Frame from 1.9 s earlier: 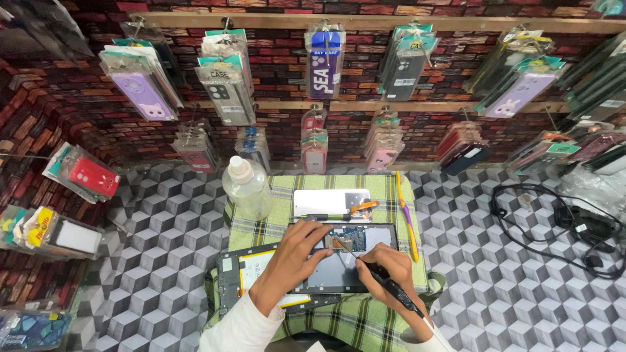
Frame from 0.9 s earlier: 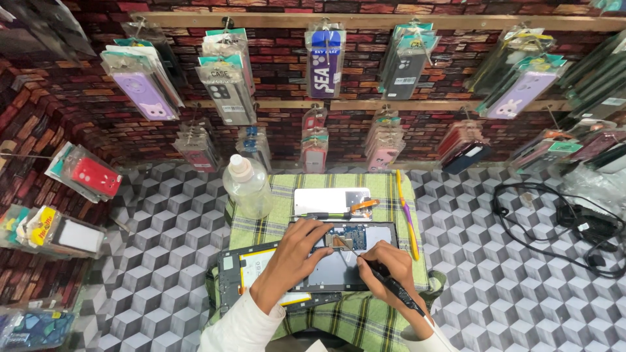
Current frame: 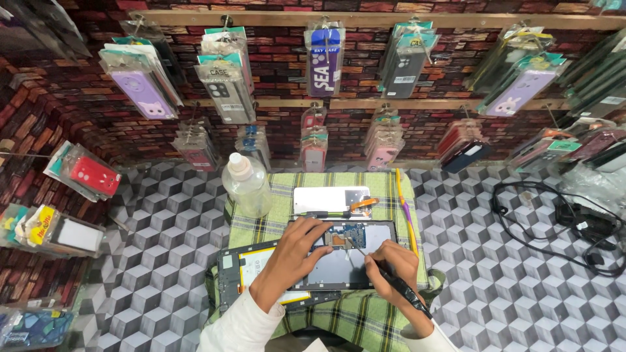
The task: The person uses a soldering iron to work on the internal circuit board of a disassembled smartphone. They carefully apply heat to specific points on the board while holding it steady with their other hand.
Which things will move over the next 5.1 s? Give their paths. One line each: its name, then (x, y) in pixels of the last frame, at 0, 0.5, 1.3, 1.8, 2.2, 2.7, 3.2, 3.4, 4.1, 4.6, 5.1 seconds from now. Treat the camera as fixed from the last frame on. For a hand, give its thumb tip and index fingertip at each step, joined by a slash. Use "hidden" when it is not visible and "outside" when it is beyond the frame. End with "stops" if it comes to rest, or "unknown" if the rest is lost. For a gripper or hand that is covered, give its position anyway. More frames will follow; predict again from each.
black soldering iron: (395, 281) (398, 281) (408, 266) (413, 265) stops
right hand: (368, 257)/(375, 261) (370, 257)/(379, 263) (381, 252)/(386, 255) (385, 250)/(391, 254) stops

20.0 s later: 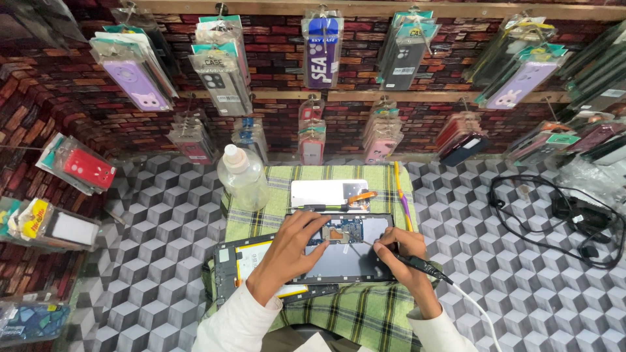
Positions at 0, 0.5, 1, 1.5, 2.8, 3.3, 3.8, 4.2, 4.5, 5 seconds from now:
black soldering iron: (408, 260) (408, 259) (408, 260) (407, 260) (398, 262) (396, 262) (396, 263) (396, 262) (396, 262) (389, 271)
right hand: (377, 245)/(385, 249) (377, 245)/(383, 248) (377, 245)/(383, 249) (377, 245)/(384, 248) (365, 248)/(369, 244) (362, 251)/(367, 244) (362, 252)/(366, 246) (363, 252)/(368, 249) (363, 251)/(367, 248) (357, 256)/(362, 251)

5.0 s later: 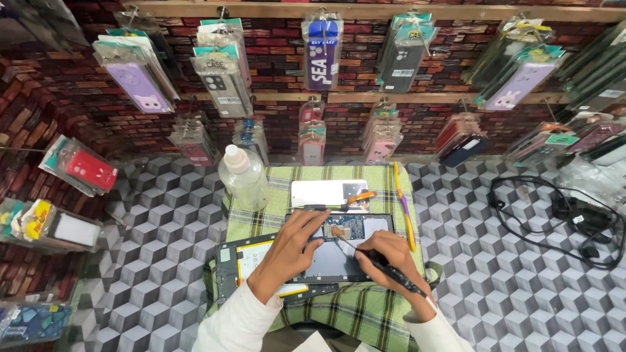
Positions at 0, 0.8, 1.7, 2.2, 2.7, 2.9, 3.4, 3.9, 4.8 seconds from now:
black soldering iron: (389, 271) (365, 283) (364, 286) stops
right hand: (358, 255)/(363, 250) (345, 257)/(350, 257) (346, 260)/(351, 262) stops

